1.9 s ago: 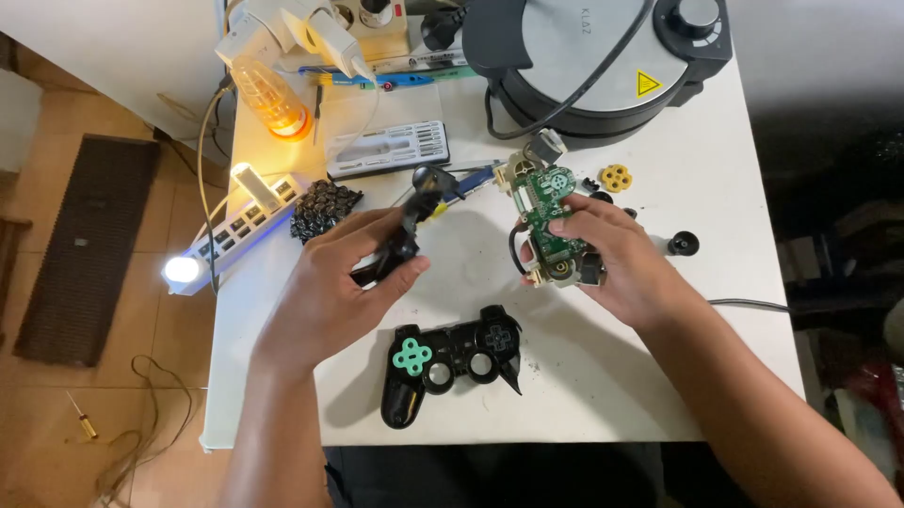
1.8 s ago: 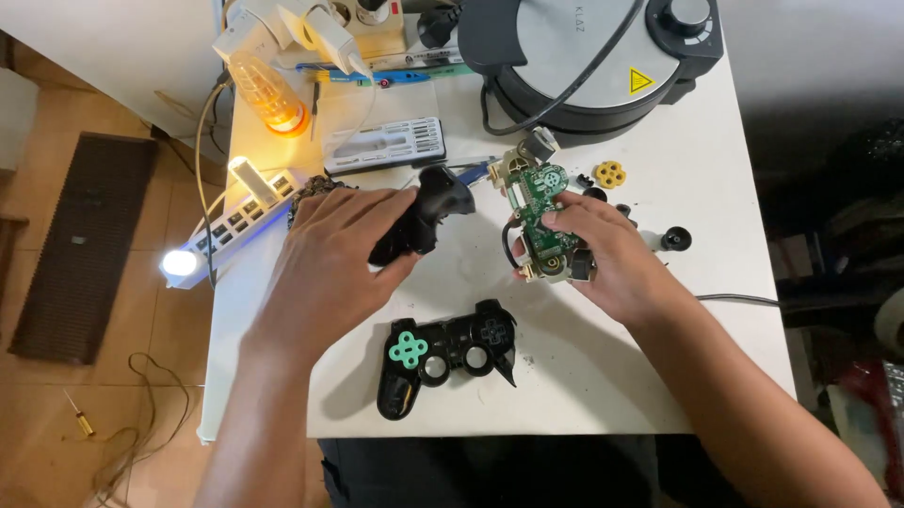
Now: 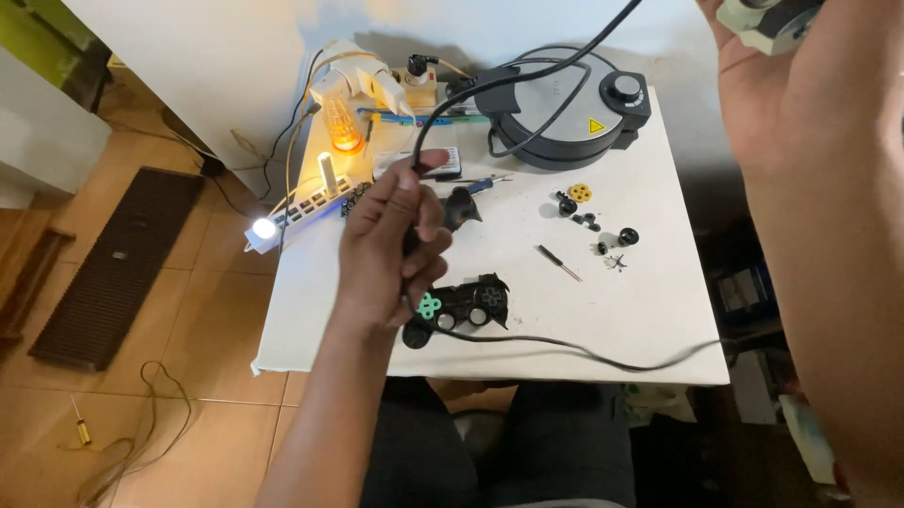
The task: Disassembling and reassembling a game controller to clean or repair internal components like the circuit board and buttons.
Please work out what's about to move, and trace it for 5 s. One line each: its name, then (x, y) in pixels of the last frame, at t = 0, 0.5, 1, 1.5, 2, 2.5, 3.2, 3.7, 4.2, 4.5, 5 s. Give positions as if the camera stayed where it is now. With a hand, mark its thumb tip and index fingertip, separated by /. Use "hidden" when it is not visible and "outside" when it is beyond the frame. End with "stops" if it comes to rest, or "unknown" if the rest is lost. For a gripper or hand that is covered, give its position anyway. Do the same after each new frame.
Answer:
green controller circuit board: hidden hidden hidden (531, 221) (512, 185) (490, 230) (492, 209) (494, 211) (495, 210) (494, 203) (494, 200)
black controller cable: (415, 183) (523, 403) (376, 368) (360, 338) (396, 262) (379, 281) (397, 241) stops
left hand: (419, 179)/(453, 159) (529, 433)/(534, 450) (378, 403)/(406, 390) (353, 312)/(361, 304) (487, 186)/(497, 160) (470, 211)/(487, 207) (468, 229)/(478, 179) (471, 233)/(473, 179) (470, 232)/(474, 179) (466, 218)/(455, 171) (464, 222)/(459, 185)

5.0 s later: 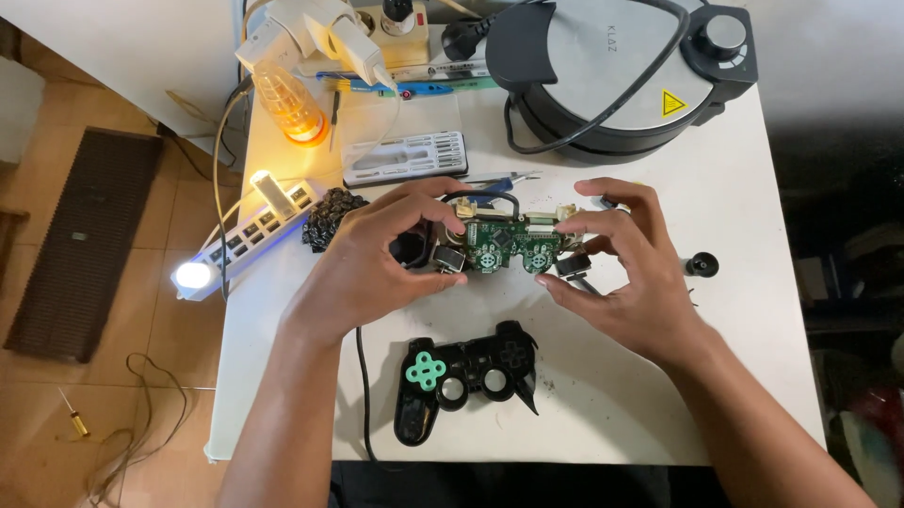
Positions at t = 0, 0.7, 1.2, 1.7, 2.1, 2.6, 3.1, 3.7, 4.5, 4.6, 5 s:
green controller circuit board: (510, 243) (517, 249) (518, 254) (527, 311) (500, 308) stops
black controller cable: (363, 367) (363, 367) (363, 367) (341, 386) (404, 319) (429, 303) (432, 299) (424, 297) stops
yellow rubber button pad: (635, 193) (635, 193) (635, 193) (635, 193) (635, 193) (635, 193) (630, 199) (651, 206) (634, 213) (622, 219) (585, 249)
left hand: (467, 280)/(457, 233) (478, 295)/(478, 201) (470, 285)/(476, 208) (453, 329)/(477, 262) (428, 327)/(433, 297) (430, 318)/(431, 291) (423, 314)/(430, 285) (422, 312)/(425, 285) (431, 314)/(425, 284) stops
right hand: (540, 276)/(563, 226) (548, 262)/(555, 219) (551, 249)/(550, 225) (563, 310)/(555, 283) (530, 309)/(539, 268) (571, 353)/(560, 335) (653, 207)/(646, 197) (677, 198)/(665, 209) (656, 215)/(652, 213) (643, 224)/(639, 219) (608, 268)/(602, 254)

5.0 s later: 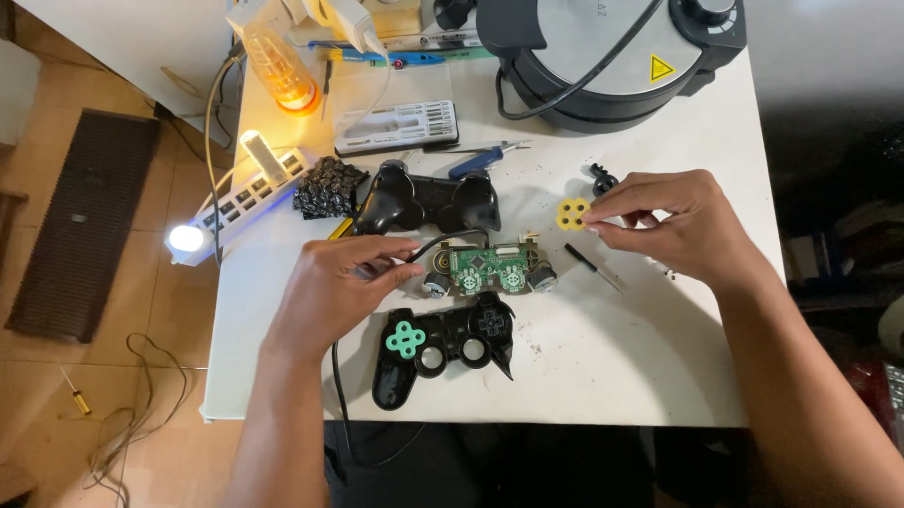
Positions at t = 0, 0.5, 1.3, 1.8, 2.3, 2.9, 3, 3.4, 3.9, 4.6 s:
black controller cable: (412, 257) (356, 329) stops
yellow rubber button pad: (572, 214) (496, 248) (457, 222) (462, 230) (475, 276) (492, 338) (493, 337) (497, 339) (502, 341) (434, 294)
small cross-shaped plastic piece: (671, 264) (671, 264) (671, 264) (671, 264) (671, 264) (671, 264) (671, 264) (671, 264) (674, 261) (640, 308)
left hand: (420, 275)/(415, 247) (493, 247)/(501, 218) (451, 211)/(459, 198) (455, 221)/(460, 209) (472, 276)/(478, 265) (490, 325)/(493, 333) (489, 332)/(495, 332) (494, 337)/(494, 340) (500, 344)/(486, 344) (445, 293)/(453, 301)
right hand: (592, 229)/(587, 215) (514, 267)/(505, 264) (487, 342)/(498, 317) (494, 345)/(496, 319) (506, 340)/(499, 327) (610, 196)/(626, 217) (612, 191)/(625, 208) (682, 148)/(677, 155) (694, 256)/(691, 253) (653, 323)/(640, 299)

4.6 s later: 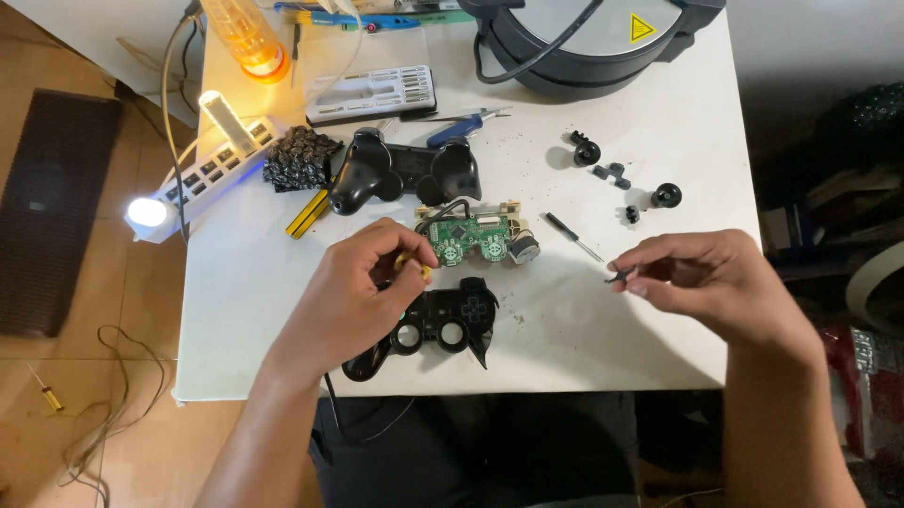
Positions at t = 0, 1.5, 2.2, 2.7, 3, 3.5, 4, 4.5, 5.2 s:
yellow rubber button pad: (412, 267) hidden hidden hidden hidden hidden hidden hidden (462, 294)
small cross-shaped plastic piece: (620, 275) (489, 307) (477, 312) (476, 310) (473, 305) (483, 308) (450, 277) (542, 172) (534, 188)
left hand: (423, 264)/(432, 273) (466, 310)/(459, 311) (461, 312)/(460, 315) (465, 313)/(459, 312) (456, 309)/(460, 304) (475, 322)/(481, 295) (452, 284)/(449, 267) (535, 186)/(523, 177) (465, 296)/(474, 289)
right hand: (633, 290)/(620, 266) (500, 313)/(499, 299) (495, 318)/(485, 316) (495, 312)/(485, 305) (494, 312)/(484, 303) (499, 312)/(490, 304) (630, 198)/(634, 178) (622, 179)/(619, 175) (635, 190)/(626, 187)

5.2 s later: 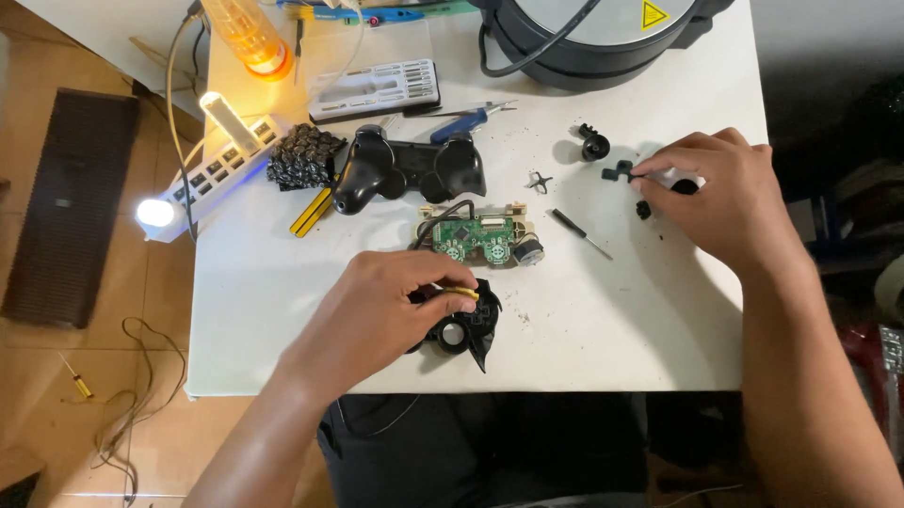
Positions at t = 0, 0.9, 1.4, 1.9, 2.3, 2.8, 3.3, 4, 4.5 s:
black controller cable: (431, 226) (431, 226) (431, 226) (431, 226) (431, 226) (431, 226) (431, 226) (384, 266) (388, 268)
yellow rubber button pad: (462, 292) (481, 305) (478, 302) (484, 297) (467, 299) (475, 307) (497, 304) stops
left hand: (466, 294)/(476, 287) (483, 308)/(476, 307) (486, 303)/(475, 308) (472, 293)/(475, 302) (381, 302)/(382, 287) (380, 377)/(375, 362) (425, 284)/(404, 229) (424, 275)/(417, 219) (423, 269)/(421, 202)
right hand: (646, 184)/(636, 181) (653, 180)/(634, 172) (656, 196)/(652, 190) (628, 220)/(629, 213) (610, 218)/(616, 206) (475, 378)/(473, 320) (522, 268)/(525, 196) (517, 268)/(533, 199) (524, 262)/(515, 187)

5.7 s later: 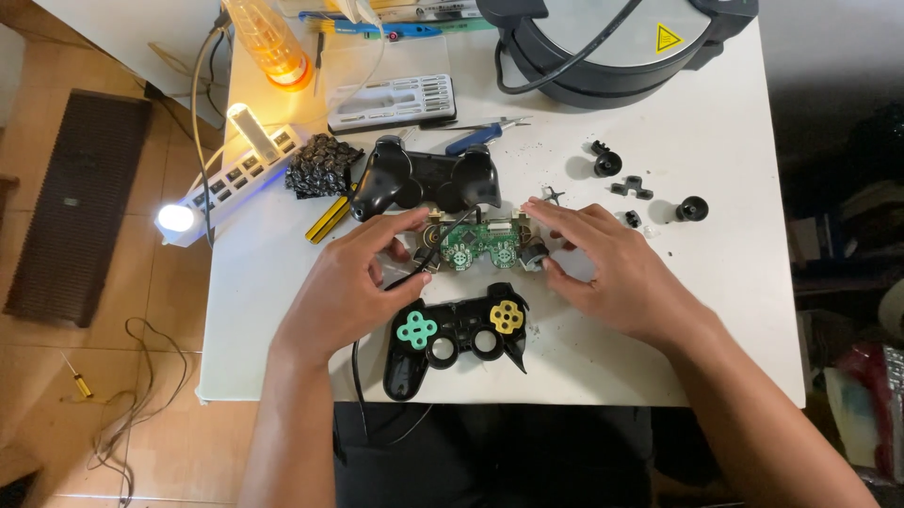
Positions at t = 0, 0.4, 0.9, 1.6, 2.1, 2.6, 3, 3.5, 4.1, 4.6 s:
black controller cable: (398, 282) (416, 274) (386, 293) (374, 308) stops
left hand: (424, 278)/(433, 212) (420, 280)/(428, 215) (386, 300)/(386, 295) (378, 277)/(370, 287) (440, 176)/(440, 179) (388, 148)/(350, 201) (426, 176)/(427, 170) (430, 172)/(429, 168) (418, 158)/(417, 150) (416, 154)/(417, 148)
right hand: (549, 269)/(523, 205) (546, 277)/(522, 210) (541, 284)/(526, 213) (533, 287)/(524, 211) (521, 281)/(517, 219) (516, 286)/(510, 240) (518, 290)/(507, 243) (423, 32)/(437, 39) (407, 22)/(415, 26) (407, 34)/(408, 37)

